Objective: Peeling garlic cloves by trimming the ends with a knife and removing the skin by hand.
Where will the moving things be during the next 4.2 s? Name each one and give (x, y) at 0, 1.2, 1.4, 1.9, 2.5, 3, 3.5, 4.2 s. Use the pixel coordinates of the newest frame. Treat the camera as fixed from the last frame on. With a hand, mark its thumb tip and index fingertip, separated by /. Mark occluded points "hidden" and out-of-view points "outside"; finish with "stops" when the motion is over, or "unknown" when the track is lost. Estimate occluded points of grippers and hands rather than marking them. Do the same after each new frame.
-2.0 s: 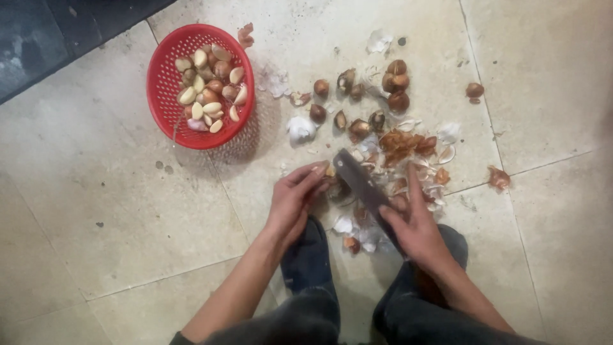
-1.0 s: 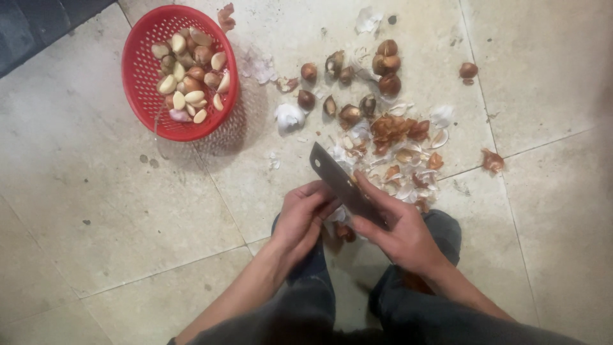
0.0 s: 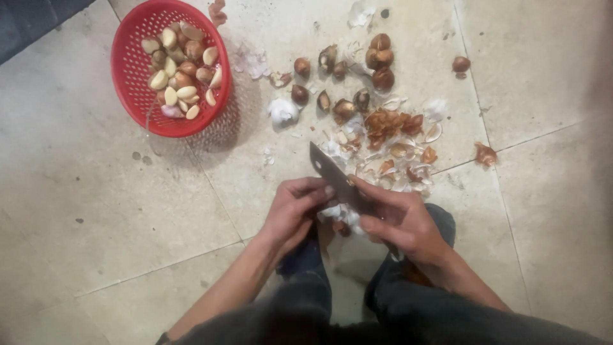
knife with wooden handle: (364, 208) (391, 196) (371, 202) (361, 212) (362, 209) (361, 211) (366, 209) (380, 204)
small garlic clove: (341, 190) (330, 182) (333, 179) stops
left hand: (332, 193)/(333, 184) (323, 175)/(331, 153) (325, 175)/(329, 157) (329, 175)/(336, 157) (325, 175)/(330, 171) (326, 177)/(336, 160) (326, 177)/(337, 153) (340, 195)/(334, 171)
right hand: (363, 226)/(353, 180) (392, 190)/(382, 152) (370, 209)/(361, 167) (362, 224)/(343, 170) (365, 217)/(346, 175) (359, 226)/(338, 173) (368, 219)/(349, 175) (384, 207)/(357, 159)

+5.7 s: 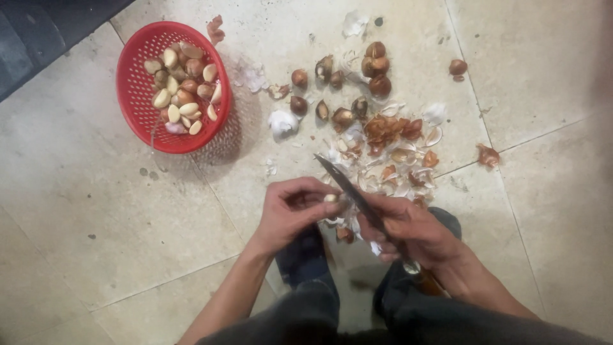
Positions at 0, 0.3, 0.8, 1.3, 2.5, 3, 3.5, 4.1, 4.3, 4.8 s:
knife with wooden handle: (377, 221) (386, 217) (360, 225) (377, 217) (381, 210) (364, 216) (366, 217) (376, 220) stops
small garlic clove: (332, 200) (327, 207) (341, 189) (331, 197) (202, 128) stops
large white garlic clove: (283, 123) (283, 123) (283, 123) (283, 123) (312, 152) (334, 186) (336, 196) (329, 191) (320, 198) (323, 190)
left hand: (337, 209)/(334, 191) (328, 197)/(348, 191) (329, 185)/(332, 183) (326, 189)/(332, 185) (321, 160)/(318, 137) (344, 197)/(343, 177) (338, 204)/(337, 192) (332, 185)/(344, 168) (347, 207)/(340, 189) (337, 205)/(335, 176)
right hand: (385, 225)/(345, 193) (396, 219)/(357, 199) (356, 244)/(341, 170) (379, 218)/(359, 183) (372, 209)/(369, 158) (353, 236)/(348, 172) (356, 241)/(353, 184) (383, 228)/(348, 192) (382, 230)/(350, 193) (386, 233)/(350, 192)

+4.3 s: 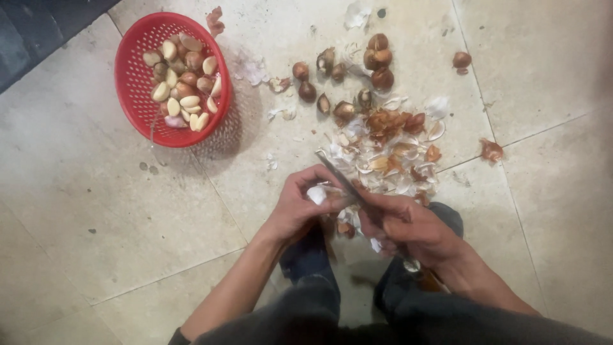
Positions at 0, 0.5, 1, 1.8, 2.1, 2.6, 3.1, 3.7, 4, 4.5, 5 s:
knife with wooden handle: (376, 216) (381, 216) (406, 195) (383, 201) (383, 202) (382, 202) (377, 204) (368, 212) (369, 207) (373, 211) (392, 196)
large white garlic clove: (321, 194) (324, 185) (319, 190) (309, 177) (308, 167) (306, 153) (328, 174) (340, 170) (345, 170) (340, 179) (337, 176)
left hand: (348, 202)/(341, 184) (338, 200)/(336, 171) (325, 203)/(331, 175) (327, 181)/(328, 164) (303, 168)/(303, 135) (307, 161)/(305, 148) (328, 183)/(332, 158) (331, 181)/(335, 160) (337, 185)/(340, 157) (342, 190)/(343, 163) (335, 183)/(339, 166)
right hand: (384, 225)/(351, 188) (388, 228)/(351, 187) (408, 193)/(389, 160) (375, 206)/(374, 153) (376, 206)/(376, 155) (374, 206)/(373, 155) (372, 213)/(361, 158) (361, 227)/(346, 166) (363, 227)/(351, 162) (374, 218)/(352, 176) (398, 198)/(373, 154)

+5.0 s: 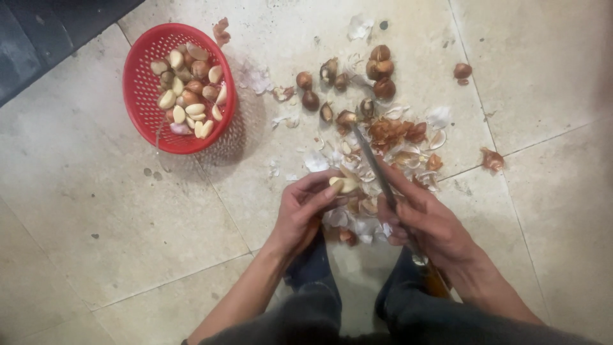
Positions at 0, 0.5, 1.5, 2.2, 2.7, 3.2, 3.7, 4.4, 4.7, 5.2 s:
knife with wooden handle: (393, 203) (384, 217) (393, 215) (388, 210) (401, 192) (389, 203) (380, 207) (376, 210) (377, 210) (392, 226)
large white garlic clove: (338, 183) (339, 193) (325, 185) (305, 169) (220, 109) stops
round brown shallot: (346, 121) (346, 121) (346, 121) (346, 121) (343, 119) (359, 161) (352, 168) (351, 185) (354, 192) (352, 191)
left hand: (337, 190)/(341, 173) (337, 195)/(340, 176) (315, 185)/(310, 144) (295, 168)/(286, 133) (353, 137)/(347, 111) (362, 182)/(356, 156) (344, 174)/(341, 155) (347, 188)/(346, 170) (354, 195)/(352, 179) (345, 181)/(352, 176)
right hand: (398, 205)/(374, 162) (390, 222)/(355, 191) (390, 212)/(382, 160) (395, 220)/(367, 182) (407, 196)/(389, 161) (383, 206)/(377, 158) (373, 220)/(366, 159) (364, 229)/(363, 166) (368, 233)/(368, 176) (387, 226)/(365, 186)

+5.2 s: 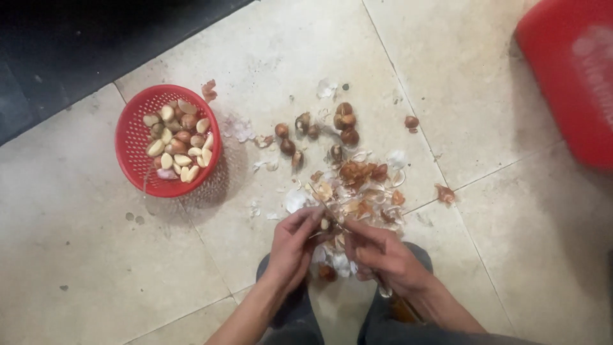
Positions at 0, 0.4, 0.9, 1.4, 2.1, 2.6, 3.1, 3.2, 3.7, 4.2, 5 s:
knife with wooden handle: (362, 253) (364, 257) (370, 227) (335, 242) (341, 227) (342, 239) (379, 222) (382, 225) (373, 222) (358, 227) (342, 238)
round brown shallot: (326, 224) (330, 226) (319, 219) (314, 224) (325, 213) (322, 218) (333, 242) (303, 217) (174, 177) stops
small slender shallot: (297, 159) (297, 159) (297, 159) (297, 159) (297, 159) (297, 159) (297, 159) (297, 159) (297, 159) (332, 189) (324, 222)
left hand: (320, 216)/(326, 211) (325, 229)/(330, 211) (305, 216)/(315, 202) (307, 212)/(309, 210) (311, 208)/(319, 198) (317, 223)/(316, 206) (331, 250)/(333, 232) (301, 225)/(304, 209) (251, 158)/(250, 154) (325, 196)/(329, 181) (321, 226)/(322, 212)
right hand: (357, 253)/(337, 219) (357, 257)/(337, 225) (375, 232)/(354, 206) (325, 258)/(323, 196) (336, 226)/(326, 202) (333, 246)/(327, 205) (374, 223)/(363, 194) (379, 218)/(366, 209) (369, 222)/(365, 191) (349, 230)/(350, 186) (330, 250)/(327, 196)

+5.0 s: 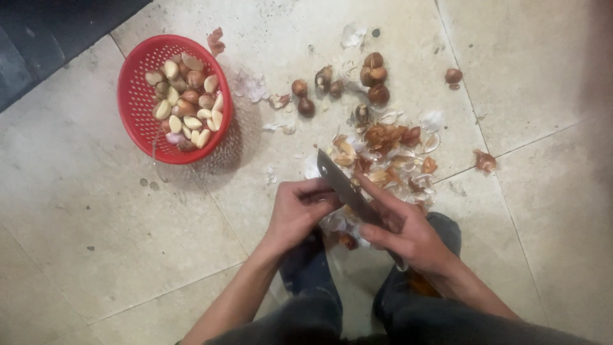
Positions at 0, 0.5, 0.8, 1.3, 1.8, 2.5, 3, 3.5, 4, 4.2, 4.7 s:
knife with wooden handle: (370, 216) (383, 213) (382, 211) (391, 203) (389, 206) (404, 195) (379, 204) (376, 209) (376, 210) (377, 208) (385, 218)
small slender shallot: (347, 194) (349, 197) (348, 185) (343, 194) (289, 163) (177, 123) stops
dark shallot: (362, 115) (362, 115) (362, 115) (362, 115) (362, 115) (366, 118) (350, 174) (351, 186) (351, 189) (353, 191) (348, 195)
left hand: (345, 201)/(346, 185) (340, 208)/(343, 184) (338, 190)/(345, 173) (346, 199)/(336, 192) (299, 164)/(294, 147) (369, 131)/(366, 114) (351, 185)/(344, 161) (353, 191)/(348, 172) (357, 193)/(350, 172) (356, 196)/(349, 178) (339, 193)/(348, 178)
right hand: (356, 230)/(353, 168) (390, 221)/(357, 192) (390, 214)/(357, 194) (398, 203)/(375, 190) (391, 199)/(380, 174) (404, 194)/(397, 158) (382, 209)/(379, 158) (378, 218)/(378, 164) (372, 224)/(374, 170) (368, 226)/(369, 172) (395, 226)/(360, 194)

